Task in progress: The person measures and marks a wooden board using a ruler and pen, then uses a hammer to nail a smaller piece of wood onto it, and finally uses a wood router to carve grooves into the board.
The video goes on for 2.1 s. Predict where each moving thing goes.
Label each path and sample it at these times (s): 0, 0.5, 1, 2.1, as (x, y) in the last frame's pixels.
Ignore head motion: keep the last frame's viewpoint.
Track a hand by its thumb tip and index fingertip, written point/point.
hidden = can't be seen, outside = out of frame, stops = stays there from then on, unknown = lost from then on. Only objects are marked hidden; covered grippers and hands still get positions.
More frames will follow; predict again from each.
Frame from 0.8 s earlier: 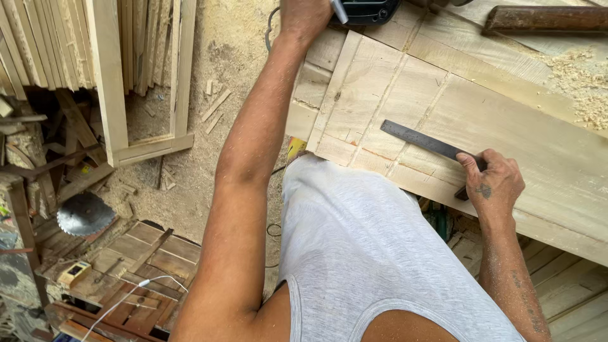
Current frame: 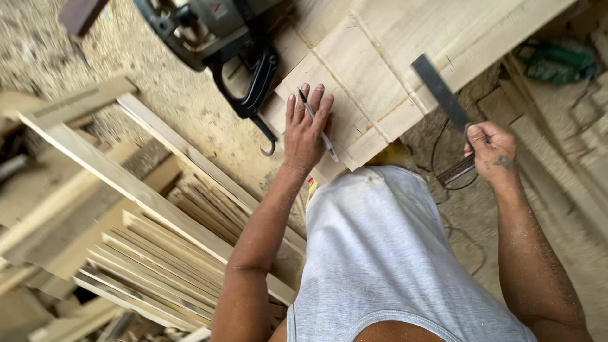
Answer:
metal try square: (452, 107) (433, 151) (424, 143) (462, 85)
ballpoint pen: (318, 125) (402, 134) (401, 92) (415, 98)
left hand: (329, 113)/(327, 92) (407, 140)/(424, 116) (411, 115)/(423, 98) (432, 90)/(435, 81)
right hand: (468, 127)/(465, 132) (444, 153)/(441, 159) (415, 187)/(407, 171) (434, 143)/(443, 121)

